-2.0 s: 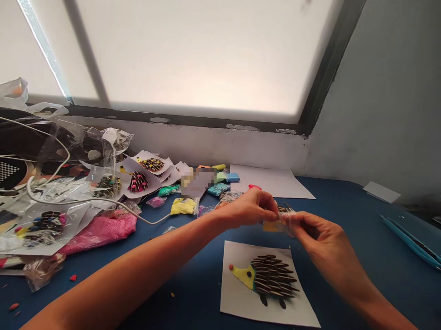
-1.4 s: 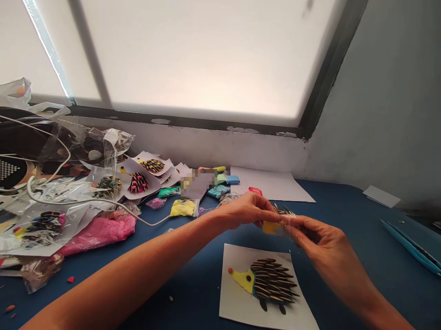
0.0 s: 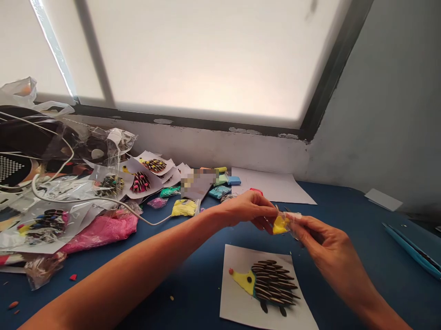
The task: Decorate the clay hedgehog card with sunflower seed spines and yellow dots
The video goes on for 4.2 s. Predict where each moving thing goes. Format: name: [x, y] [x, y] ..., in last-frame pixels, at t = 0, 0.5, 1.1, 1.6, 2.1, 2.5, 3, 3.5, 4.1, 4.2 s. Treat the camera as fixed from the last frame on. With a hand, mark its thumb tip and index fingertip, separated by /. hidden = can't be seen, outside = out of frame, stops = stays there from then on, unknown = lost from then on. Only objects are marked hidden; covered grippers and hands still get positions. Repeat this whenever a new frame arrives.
left hand: [286, 217]/[286, 225] [290, 225]/[276, 226] [287, 221]/[273, 219] [286, 225]/[276, 224] [283, 226]/[284, 220] [283, 225]/[278, 224] [280, 226]/[281, 223] [280, 218]/[276, 216] [288, 225]/[283, 226] [284, 224]/[284, 223]
right hand: [286, 223]/[279, 218] [282, 227]/[278, 225] [285, 226]/[283, 223] [284, 225]/[277, 223] [281, 228]/[280, 228] [283, 227]/[281, 226] stops

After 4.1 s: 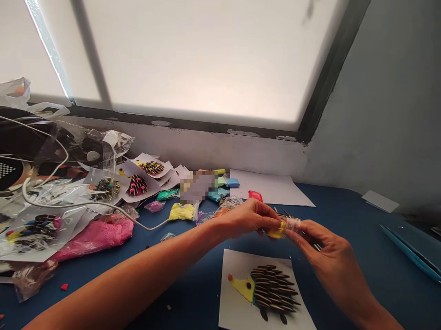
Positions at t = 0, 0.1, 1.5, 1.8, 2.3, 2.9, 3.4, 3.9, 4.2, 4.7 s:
small clear bag of yellow clay: [281, 228] [281, 228] [283, 225] [285, 226] [283, 228] [282, 232] [282, 227] [274, 224] [260, 214] [241, 208]
small yellow clay ball: hidden hidden hidden hidden hidden hidden hidden [289, 226] [297, 219] [285, 228]
left hand: [287, 228]/[283, 229] [283, 228]/[283, 227] [287, 225]/[282, 217] [295, 222]/[280, 228] [290, 231]/[282, 226] [287, 232]/[288, 228] [283, 222]/[282, 222] [275, 220]/[277, 216] [251, 205]/[262, 205] [235, 198]/[241, 195]
right hand: [285, 231]/[280, 228] [285, 231]/[280, 226] [287, 226]/[282, 222] [291, 225]/[285, 223] [284, 231]/[282, 226] [285, 229]/[281, 229] [287, 227]/[283, 225] [290, 225]/[288, 226] [298, 219]/[294, 214] [283, 224]/[283, 225]

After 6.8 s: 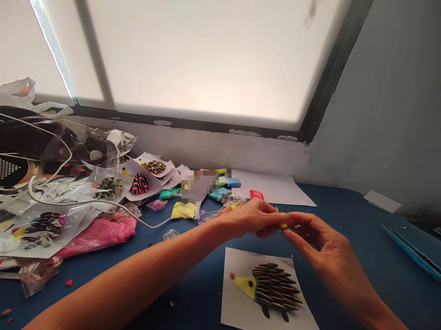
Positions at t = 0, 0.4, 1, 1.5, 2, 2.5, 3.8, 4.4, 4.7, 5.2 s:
small yellow clay ball: [284, 226] [284, 227] [284, 228] [288, 227] [291, 225] [295, 224] hidden hidden hidden hidden
left hand: [301, 215]/[275, 233] [306, 226]/[291, 239] [306, 216]/[279, 239] [303, 225]/[286, 236] [310, 231]/[288, 237] [304, 220]/[292, 231] [288, 214]/[281, 219] [284, 225]/[268, 236] [281, 235]/[278, 236] [289, 240]/[289, 238]
right hand: [284, 228]/[284, 222] [283, 231]/[285, 224] [283, 230]/[278, 228] [286, 230]/[284, 227] [291, 232]/[290, 237] [292, 225]/[292, 228] [288, 228]/[289, 237] [290, 239]/[289, 246] [295, 246]/[290, 243] [299, 237]/[291, 241]

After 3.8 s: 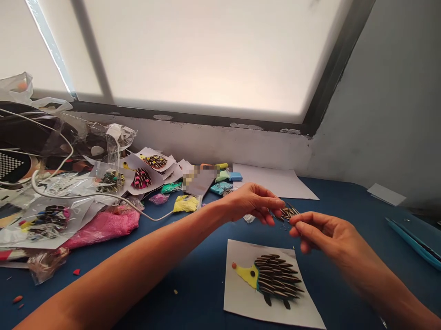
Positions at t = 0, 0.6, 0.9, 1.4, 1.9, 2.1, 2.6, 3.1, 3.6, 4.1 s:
small yellow clay ball: hidden hidden hidden hidden hidden hidden [287, 241] [296, 240] [277, 253] [270, 260]
left hand: [291, 205]/[284, 211] [287, 217]/[270, 228] [284, 226]/[281, 228] [291, 231]/[291, 229] [297, 230]/[287, 235] [294, 232]/[292, 231] [302, 230]/[289, 249] [298, 219]/[305, 257] [254, 235]/[266, 237] [244, 243]/[261, 245]
right hand: [291, 220]/[291, 229] [293, 230]/[291, 238] [298, 237]/[292, 235] [302, 228]/[293, 233] [296, 233]/[295, 241] [303, 228]/[296, 234] [289, 243]/[289, 238] [299, 252]/[292, 239] [279, 259]/[272, 255] [272, 262]/[264, 259]

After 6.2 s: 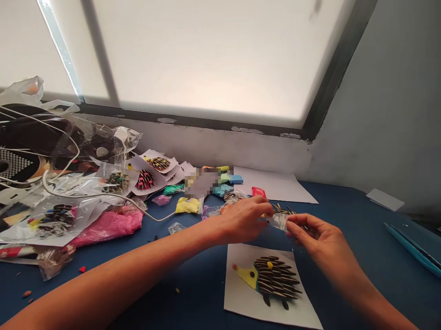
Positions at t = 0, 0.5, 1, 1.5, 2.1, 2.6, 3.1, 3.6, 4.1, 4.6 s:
small clear bag of yellow clay: [278, 220] [276, 224] [276, 219] [275, 218] [277, 224] [273, 230] [272, 232] [278, 228] [272, 227] [271, 228]
left hand: [265, 222]/[271, 222] [275, 216]/[275, 210] [277, 209]/[266, 211] [276, 215]/[267, 209] [285, 218]/[278, 218] [286, 214]/[282, 228] [292, 223]/[279, 227] [284, 224]/[283, 216] [274, 214]/[271, 220] [284, 216]/[269, 219]
right hand: [285, 221]/[285, 224] [285, 221]/[295, 224] [289, 219]/[295, 224] [291, 218]/[289, 228] [288, 225]/[281, 221] [281, 229]/[282, 235] [280, 231]/[275, 234] [284, 226]/[280, 234] [281, 228]/[270, 223] [280, 230]/[271, 222]

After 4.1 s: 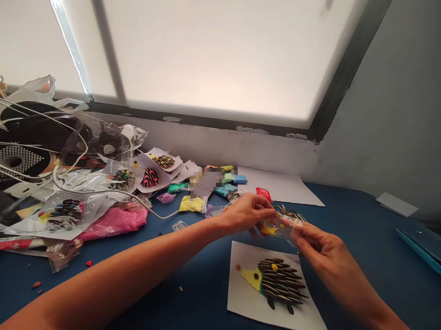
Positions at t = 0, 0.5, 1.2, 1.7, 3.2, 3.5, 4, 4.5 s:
small clear bag of yellow clay: [278, 228] [277, 230] [276, 235] [281, 232] [292, 232] [291, 230] [287, 229] [286, 229]
left hand: [279, 215]/[276, 222] [290, 217]/[274, 220] [285, 218]/[277, 223] [291, 221]/[284, 226] [289, 220]/[285, 223] [292, 215]/[279, 216] [282, 216]/[279, 212] [278, 214]/[280, 213]
right hand: [287, 230]/[275, 225] [286, 231]/[276, 223] [290, 236]/[280, 251] [283, 232]/[272, 226] [288, 228]/[278, 226] [291, 225]/[279, 218] [284, 232]/[278, 227] [287, 227]/[280, 232]

